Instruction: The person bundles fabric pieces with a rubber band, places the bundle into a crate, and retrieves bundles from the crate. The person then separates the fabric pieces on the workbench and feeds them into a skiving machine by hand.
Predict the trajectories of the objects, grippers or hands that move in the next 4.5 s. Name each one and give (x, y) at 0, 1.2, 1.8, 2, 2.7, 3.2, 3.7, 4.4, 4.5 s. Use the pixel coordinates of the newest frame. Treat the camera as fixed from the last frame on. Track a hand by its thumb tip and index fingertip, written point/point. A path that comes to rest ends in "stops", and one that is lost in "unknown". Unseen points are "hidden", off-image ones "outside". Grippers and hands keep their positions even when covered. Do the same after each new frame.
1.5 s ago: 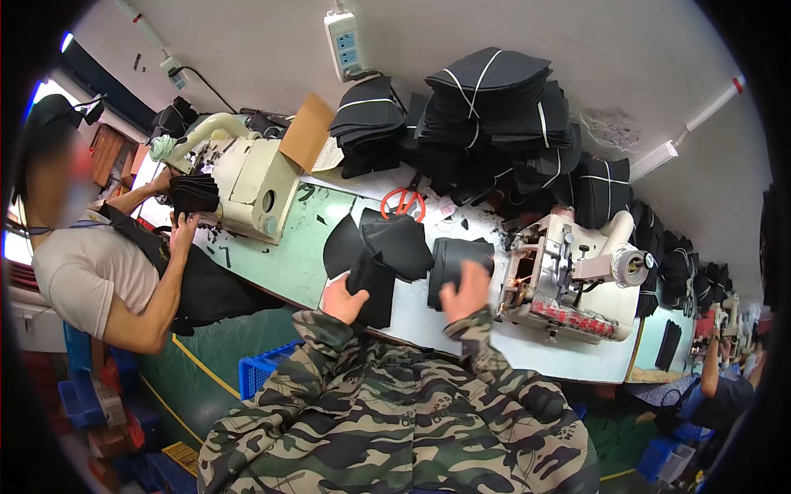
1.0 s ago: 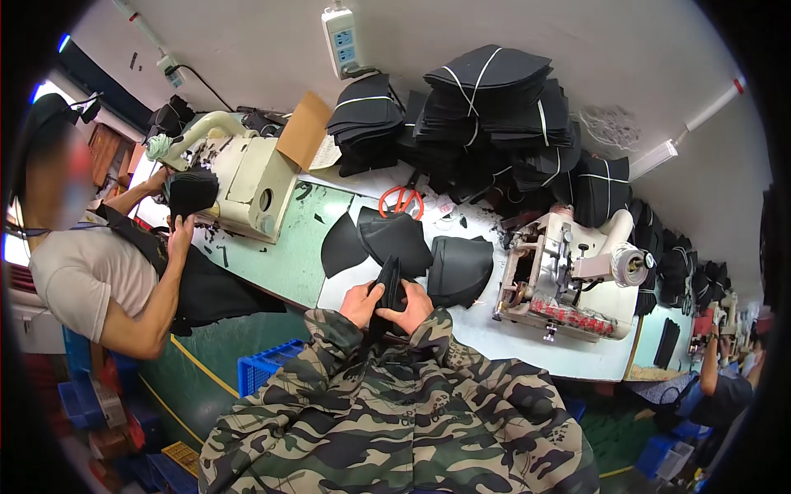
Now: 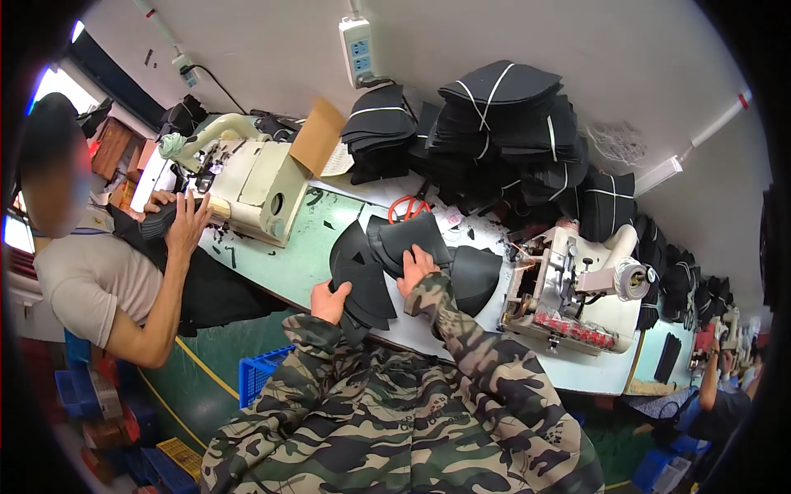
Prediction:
small bunch of black fabric pieces: (363, 284) (452, 334) hidden hidden hidden hidden hidden hidden hidden
loose pile of dark fabric pieces: (409, 243) (430, 252) (407, 239) (404, 237) (404, 237) (404, 237) (402, 244) (387, 240) (387, 240)
black fan-shaped fabric piece: (344, 243) (344, 243) (344, 243) (357, 245) (403, 299) (469, 274) hidden hidden hidden
left hand: (347, 284)/(346, 282) (457, 329)/(453, 330) (383, 230)/(374, 230) (362, 239)/(344, 227) (404, 288)/(412, 276) (458, 297)/(441, 281) (436, 292)/(428, 264) (450, 292)/(442, 252) (438, 290)/(438, 244)
right hand: (399, 277)/(408, 254) (461, 335)/(463, 331) (475, 284)/(503, 285) (471, 282)/(502, 286) (425, 302)/(429, 280) (477, 275)/(492, 290) (468, 280)/(482, 280) (471, 291)/(491, 278) (467, 307)/(490, 289)

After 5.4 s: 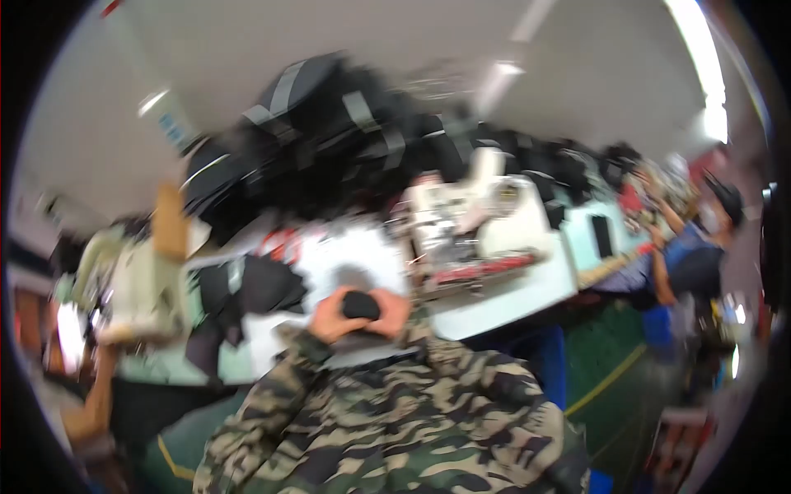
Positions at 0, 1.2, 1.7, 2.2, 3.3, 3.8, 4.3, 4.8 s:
stack of black fabric pieces: (360, 306) hidden hidden hidden (374, 275) stops
black curved fabric piece: hidden hidden hidden hidden (434, 290) (434, 286) (433, 287) (461, 275)

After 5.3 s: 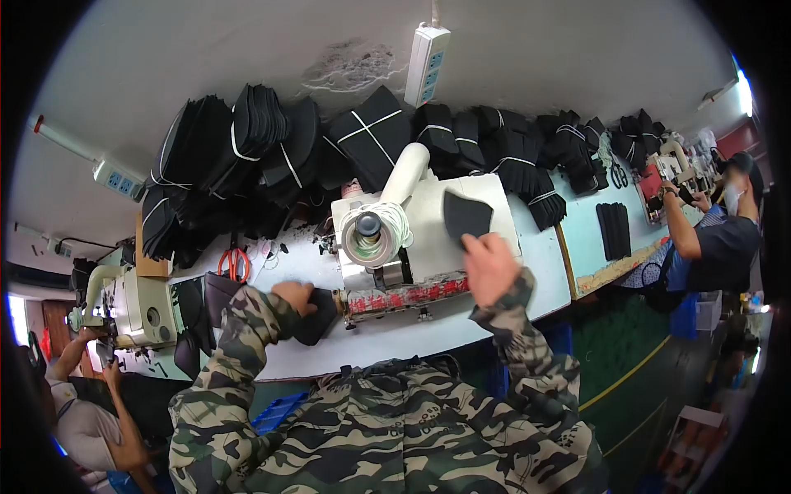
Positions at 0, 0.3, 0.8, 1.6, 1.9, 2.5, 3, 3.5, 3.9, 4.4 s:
black curved fabric piece: (466, 219) (467, 235) (467, 235) (467, 235) hidden hidden hidden hidden hidden hidden
black curved fabric piece: hidden (319, 314) (355, 337) (395, 305) (465, 232) (469, 235) (469, 235) (469, 235) hidden hidden
black curved fabric piece: hidden hidden hidden hidden hidden (344, 353) (348, 318) (393, 306) (471, 228) (471, 237)
left hand: (314, 298)/(306, 285) (317, 312)/(310, 299) (357, 309)/(363, 316) (371, 279)/(373, 291) (321, 279)/(314, 270) (351, 337)/(351, 334) (359, 287)/(357, 294) (369, 278)/(371, 289) (316, 311)/(310, 296) (317, 315)/(313, 304)
right hand: (470, 260)/(471, 244) (390, 332)/(393, 315) (380, 308)/(382, 312) (411, 296)/(419, 282) (472, 266)/(476, 251) (381, 333)/(384, 329) (400, 289)/(404, 278) (409, 296)/(417, 284) (461, 272)/(464, 256) (390, 333)/(390, 318)

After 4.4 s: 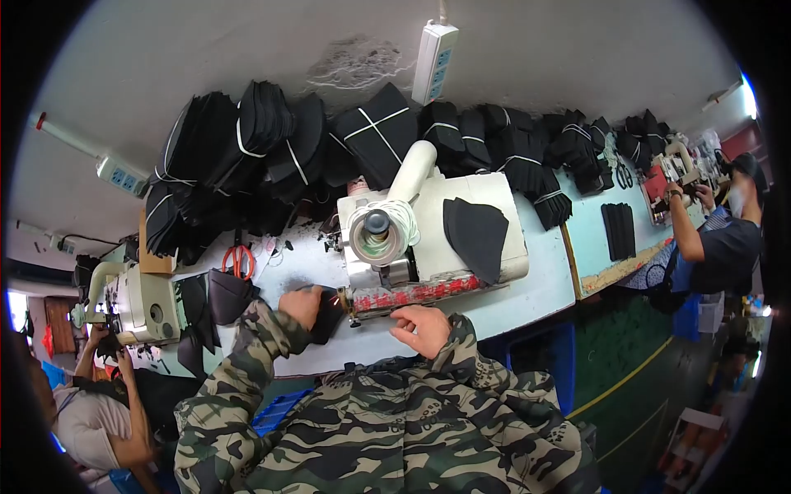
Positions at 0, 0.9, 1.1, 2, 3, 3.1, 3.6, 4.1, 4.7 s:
black curved fabric piece: (325, 314) (349, 315) (355, 312) (482, 229) (481, 235) (481, 235) (481, 235) hidden hidden
black curved fabric piece: hidden hidden hidden hidden (349, 317) (359, 312) (407, 304) (481, 235) (481, 235)
black curved fabric piece: hidden hidden hidden hidden hidden hidden hidden (323, 314) (349, 350)
left hand: (322, 313)/(318, 301) (351, 289)/(348, 299) (359, 286)/(358, 294) (319, 308)/(315, 295) (355, 293)/(359, 296) (364, 288)/(367, 290) (371, 272)/(372, 282) (318, 309)/(313, 297) (359, 333)/(358, 331)
right hand: (395, 331)/(395, 316) (409, 283)/(412, 277) (411, 283)/(414, 273) (462, 274)/(465, 257) (407, 286)/(409, 277) (408, 283)/(412, 270) (427, 305)/(433, 293) (437, 296)/(441, 281) (385, 332)/(384, 325)

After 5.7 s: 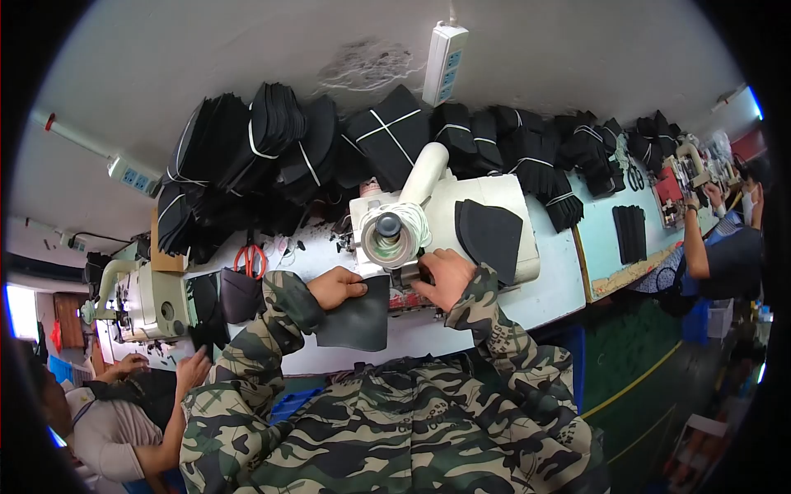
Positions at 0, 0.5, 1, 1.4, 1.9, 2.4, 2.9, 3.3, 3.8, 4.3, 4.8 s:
black curved fabric piece: (357, 316) (405, 306) (494, 233) (492, 238) (492, 238) (492, 238) (492, 238) hidden hidden hidden hidden
black curved fabric piece: hidden hidden hidden (351, 353) (317, 296) (364, 314) (416, 304) (499, 239) stops
black curved fabric piece: hidden hidden hidden hidden hidden hidden hidden (336, 315) (373, 335) (364, 315) (415, 305)
left hand: (367, 286)/(367, 294) (388, 278)/(391, 288) (329, 305)/(326, 292) (360, 333)/(364, 327) (327, 271)/(327, 280) (371, 288)/(371, 293) (384, 271)/(382, 284) (332, 310)/(325, 295) (367, 316)/(369, 319) (373, 289)/(372, 295) (382, 275)/(385, 286)
right hand: (417, 285)/(425, 266) (424, 292)/(432, 279) (481, 274)/(484, 262) (401, 337)/(404, 329) (416, 294)/(417, 291) (424, 285)/(428, 276) (431, 302)/(438, 290) (462, 283)/(467, 266) (398, 317)/(400, 319) (417, 290)/(421, 278) (435, 305)/(441, 294)

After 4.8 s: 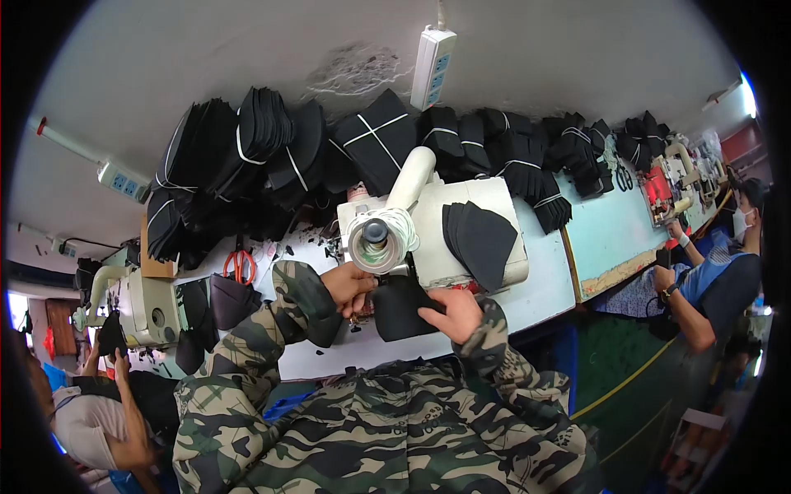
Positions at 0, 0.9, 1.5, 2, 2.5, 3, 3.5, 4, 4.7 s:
black curved fabric piece: (404, 309) (485, 241) (485, 241) hidden hidden hidden hidden hidden hidden
black curved fabric piece: hidden (366, 338) (385, 311) (485, 237) (489, 242) (489, 242) (489, 242) hidden hidden
black curved fabric piece: hidden hidden hidden hidden (323, 335) (351, 324) (394, 308) (486, 236) (488, 242)
left hand: (371, 279)/(373, 290) (360, 317)/(359, 324) (378, 283)/(380, 291) (331, 274)/(321, 268) (326, 327)/(325, 319) (358, 299)/(355, 307) (376, 283)/(381, 290) (320, 312)/(313, 299) (361, 311)/(363, 317)
right hand: (424, 308)/(430, 297) (386, 324)/(394, 331) (406, 287)/(411, 271) (483, 276)/(483, 262) (396, 338)/(398, 326) (395, 305)/(399, 300) (409, 292)/(416, 277) (486, 270)/(491, 256) (387, 311)/(388, 316)

